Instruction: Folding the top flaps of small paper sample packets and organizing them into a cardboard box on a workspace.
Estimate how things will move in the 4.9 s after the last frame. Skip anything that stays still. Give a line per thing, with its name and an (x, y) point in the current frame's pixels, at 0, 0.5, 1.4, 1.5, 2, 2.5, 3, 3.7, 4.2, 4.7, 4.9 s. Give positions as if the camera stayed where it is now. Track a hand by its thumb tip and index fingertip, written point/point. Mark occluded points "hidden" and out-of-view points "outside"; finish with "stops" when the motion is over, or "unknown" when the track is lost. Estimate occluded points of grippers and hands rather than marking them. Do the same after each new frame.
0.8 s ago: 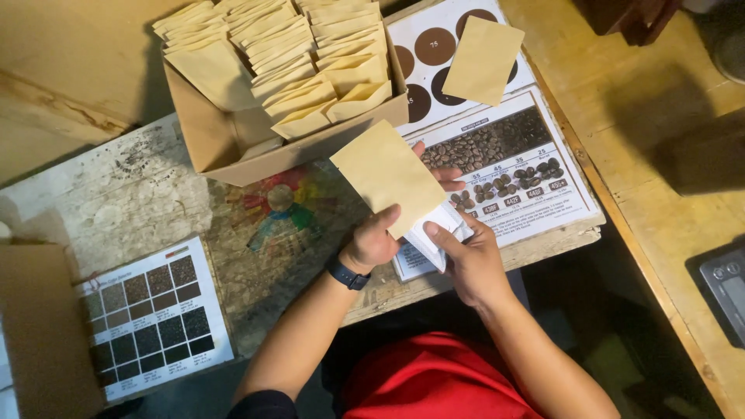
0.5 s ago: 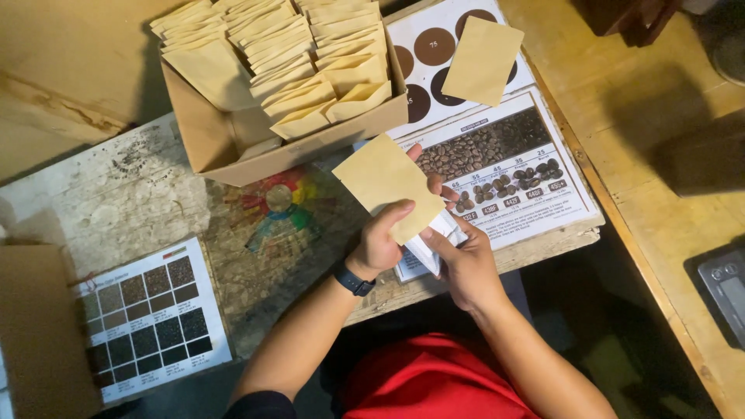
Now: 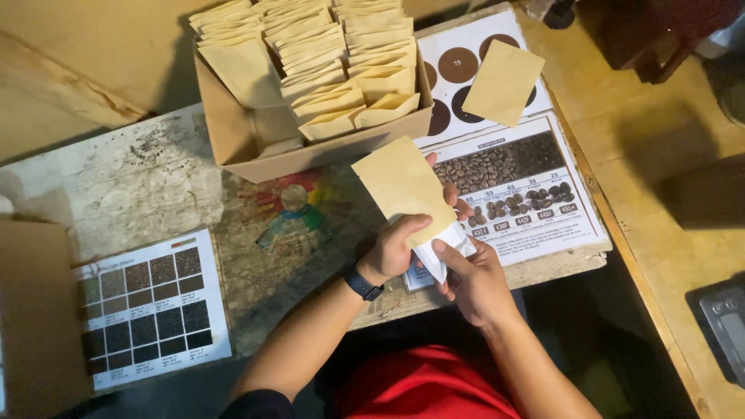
tan kraft paper pouch: (404, 190) (385, 194) (396, 181) (389, 185) (378, 190) (381, 189) (381, 177) (398, 186) (398, 189) (462, 188) (465, 208)
white filter sachet: (443, 251) (430, 252) (433, 243) (435, 243) (427, 246) (434, 243) (416, 237) (422, 256) (420, 257) (523, 239) (552, 228)
left hand: (429, 223)/(437, 161) (399, 216)/(414, 147) (423, 239)/(438, 232) (431, 234)/(453, 202) (406, 224)/(407, 148) (401, 209)/(411, 147) (381, 179)/(414, 153) (404, 187)/(443, 173) (401, 185)/(432, 171) (417, 209)/(411, 155) (424, 203)/(399, 150)
right hand: (432, 241)/(432, 252) (419, 246)/(421, 258) (422, 230)/(418, 244) (425, 232)/(419, 244) (419, 245)/(418, 250) (424, 242)/(423, 243) (391, 276)/(407, 233) (433, 250)/(416, 233) (437, 251)/(416, 231) (496, 230)/(489, 225) (527, 227)/(540, 213)

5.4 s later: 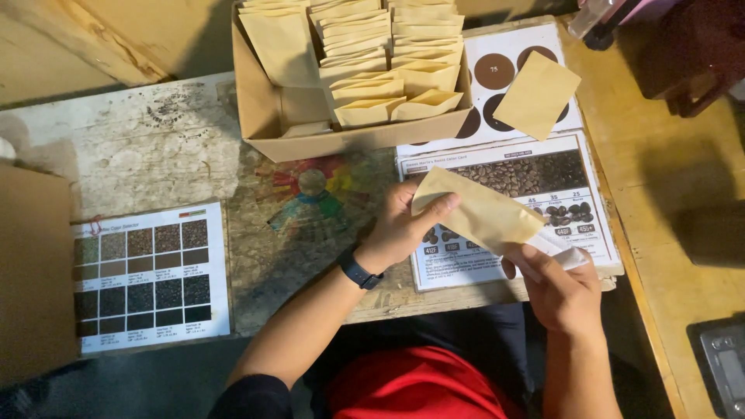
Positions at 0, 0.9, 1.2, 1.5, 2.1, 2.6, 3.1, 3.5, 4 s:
tan kraft paper pouch: (478, 212) (420, 185) (431, 185) (425, 181) (425, 175) (415, 181) (425, 189) (421, 187) (426, 193)
white filter sachet: (554, 249) (449, 255) (445, 254) (446, 248) (456, 240) (445, 246) (449, 251) (451, 250) (454, 255)
left hand: (458, 202)/(452, 207) (427, 210)/(460, 157) (432, 203)/(468, 198) (431, 203)/(472, 178) (441, 221)/(471, 158) (431, 207)/(456, 149) (435, 219)/(468, 156) (440, 225)/(465, 155) (442, 219)/(466, 154)
right hand: (524, 251)/(528, 270) (462, 248)/(436, 232) (456, 251)/(436, 238) (462, 239)/(439, 248) (467, 222)/(460, 230) (448, 245)/(438, 254) (450, 242)/(443, 249) (462, 239)/(441, 243) (461, 243)/(450, 247)

